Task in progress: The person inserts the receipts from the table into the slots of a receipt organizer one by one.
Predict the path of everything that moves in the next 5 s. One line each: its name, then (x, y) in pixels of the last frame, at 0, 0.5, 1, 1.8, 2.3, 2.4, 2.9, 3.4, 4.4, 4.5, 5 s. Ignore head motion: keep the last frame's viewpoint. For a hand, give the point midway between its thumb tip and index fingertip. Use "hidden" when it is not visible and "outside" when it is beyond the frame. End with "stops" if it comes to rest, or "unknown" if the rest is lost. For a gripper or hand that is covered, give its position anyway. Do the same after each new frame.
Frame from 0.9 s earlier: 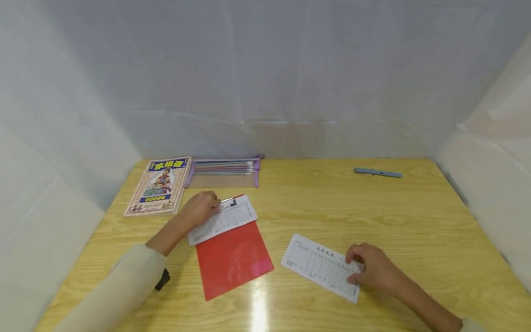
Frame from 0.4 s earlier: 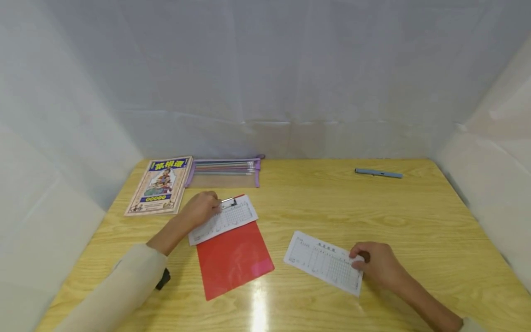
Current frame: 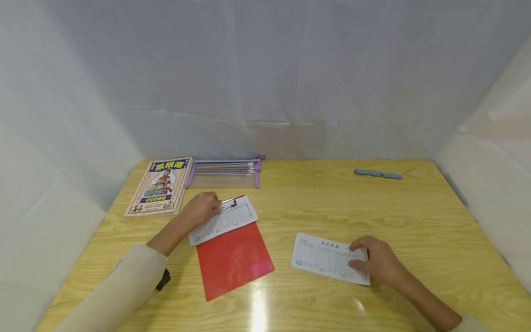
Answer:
white paper receipt: (331, 258) (330, 247) (315, 226) (247, 227) (236, 224) (235, 225) (233, 225) stops
red clipboard with clipped receipts: (231, 246) (231, 246) (235, 247) (241, 248) stops
left hand: (216, 208) (216, 208) (223, 208) stops
right hand: (341, 253) (341, 242) (326, 218) (262, 215) (253, 213) (252, 213) (250, 215) (250, 212) (249, 207) stops

